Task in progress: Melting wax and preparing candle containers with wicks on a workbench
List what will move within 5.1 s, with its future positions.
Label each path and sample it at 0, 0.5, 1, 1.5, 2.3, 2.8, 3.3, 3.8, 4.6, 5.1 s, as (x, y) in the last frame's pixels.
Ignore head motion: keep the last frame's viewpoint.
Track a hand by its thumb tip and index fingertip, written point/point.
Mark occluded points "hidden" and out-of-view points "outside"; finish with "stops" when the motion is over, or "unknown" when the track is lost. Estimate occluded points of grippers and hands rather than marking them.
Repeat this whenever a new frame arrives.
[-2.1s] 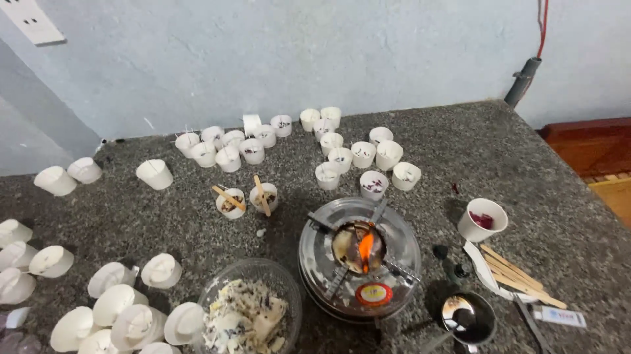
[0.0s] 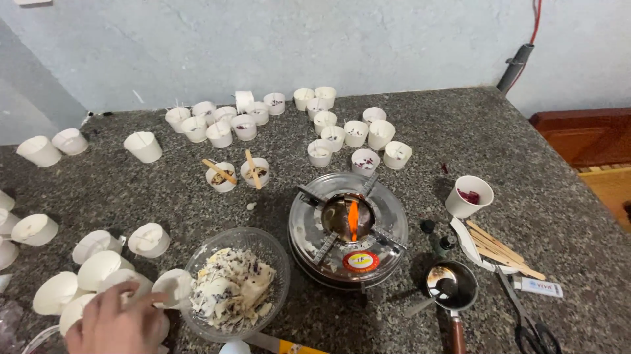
small white paper cup: (174, 289) (162, 287) (334, 327) (352, 342) stops
small metal pot with wooden handle: (452, 286) (452, 286) (463, 287) (444, 259) (354, 217) stops
metal spoon: (422, 305) (422, 305) (422, 305) (414, 287) (333, 244) (333, 245) (346, 234) (363, 221) (250, 259) (255, 257)
clear plastic bowl of wax flakes: (235, 285) (235, 285) (235, 285) (235, 285) (245, 256) stops
left hand: (166, 312)/(161, 294) (163, 308)/(158, 301) (339, 344)/(315, 319) (249, 335)/(159, 330) (264, 294)/(185, 274) (266, 293)/(191, 269) (259, 292)/(233, 284) (256, 299)/(226, 281) (235, 283)/(226, 269) (238, 284)/(227, 264)

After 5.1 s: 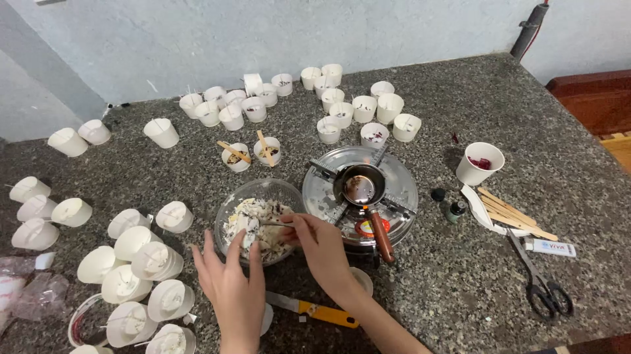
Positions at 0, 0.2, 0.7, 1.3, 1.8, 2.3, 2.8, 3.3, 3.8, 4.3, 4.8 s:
metal spoon: (269, 224) (271, 224) (373, 185) (327, 216) (290, 240) (281, 244) (283, 239) (280, 231) (284, 222) (396, 184) (393, 198)
left hand: (255, 248)/(245, 232) (249, 248)/(239, 230) (247, 255)/(233, 242) (285, 262)/(249, 236) (273, 263)/(245, 243) (273, 265)/(245, 247) (277, 266)/(247, 245) (282, 270)/(249, 241) (292, 266)/(248, 229) (400, 232)/(366, 186) (409, 241)/(367, 236)
right hand: (293, 218)/(279, 219) (297, 220)/(282, 221) (416, 190)/(396, 184) (349, 242)/(344, 231) (307, 235)/(297, 235) (295, 238)/(283, 238) (302, 231)/(287, 235) (300, 225)/(285, 227) (311, 217)/(292, 220) (440, 182)/(411, 184) (424, 206)/(410, 198)

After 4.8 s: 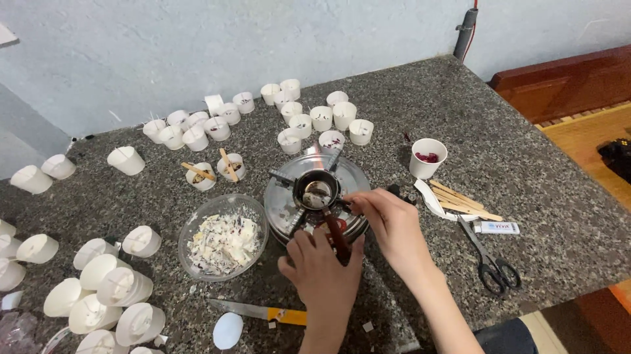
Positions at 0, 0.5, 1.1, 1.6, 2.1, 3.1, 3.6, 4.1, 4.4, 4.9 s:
small metal pot with wooden handle: (317, 191) (318, 187) (319, 183) (317, 175) (311, 182) (315, 186) stops
metal spoon: (334, 199) (336, 200) (331, 190) (330, 173) (326, 181) (327, 196) (328, 194) (333, 185) (330, 191) (331, 183)
left hand: (359, 238)/(322, 237) (323, 232)/(310, 232) (303, 221)/(292, 214) (295, 207)/(285, 206) (291, 220)/(277, 214) (295, 223)/(280, 214) (297, 225)/(285, 211) stops
right hand: (357, 202)/(347, 197) (360, 201)/(347, 196) (350, 189)/(339, 185) (359, 165)/(344, 172) (354, 184)/(342, 185) (352, 191)/(340, 196) (357, 185)/(343, 193) (355, 180)/(343, 184) (356, 180)/(346, 189) (347, 170)/(336, 179)

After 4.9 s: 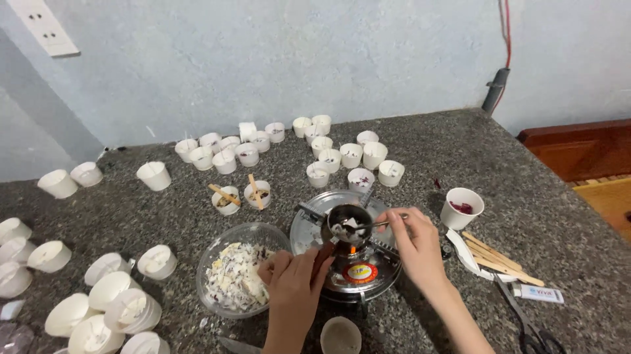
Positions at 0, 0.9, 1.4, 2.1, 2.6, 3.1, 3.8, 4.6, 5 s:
metal spoon: (371, 225) (368, 228) (366, 238) (371, 237) (370, 232) (377, 227) (377, 226) (372, 236) (367, 243)
right hand: (391, 214)/(376, 221) (393, 229)/(382, 230) (397, 234)/(380, 240) (404, 235)/(387, 238) (396, 233)/(383, 233) (404, 232)/(389, 232) (416, 227)/(398, 230) (407, 237)/(390, 239) (384, 243)/(373, 243)

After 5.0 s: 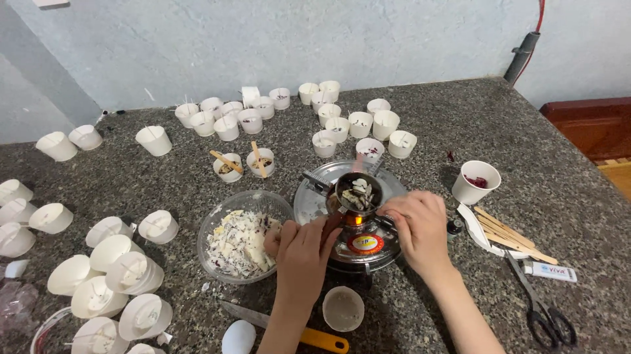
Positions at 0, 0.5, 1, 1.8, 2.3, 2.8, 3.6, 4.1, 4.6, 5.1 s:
metal spoon: (375, 211) (378, 209) (377, 207) (376, 208) (377, 204) (384, 197) (381, 198) (380, 201) (385, 192) (384, 199)
right hand: (393, 212)/(381, 212) (408, 208)/(390, 212) (398, 209)/(385, 212) (399, 208)/(384, 210) (406, 200)/(387, 207) (419, 195)/(400, 201) (410, 195)/(392, 199) (421, 201)/(397, 204) (416, 196)/(396, 198) (431, 191)/(408, 199)

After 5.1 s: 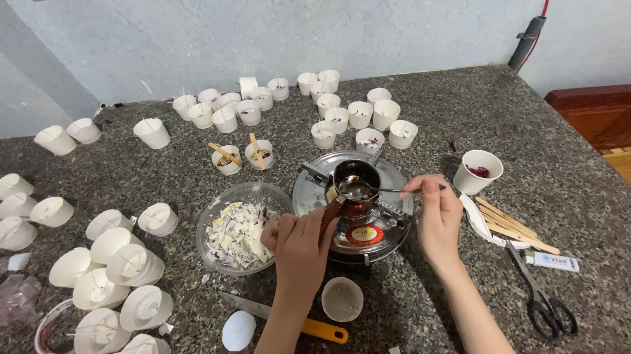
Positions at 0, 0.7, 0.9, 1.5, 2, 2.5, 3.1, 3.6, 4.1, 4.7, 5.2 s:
right hand: (430, 181)/(406, 190) (417, 177)/(397, 187) (415, 175)/(396, 183) (422, 182)/(399, 187) (418, 174)/(399, 185) (421, 177)/(398, 184) (424, 184)/(399, 187) (410, 177)/(393, 187) (416, 181)/(393, 190) (417, 175)/(397, 188) (410, 178)/(388, 188)

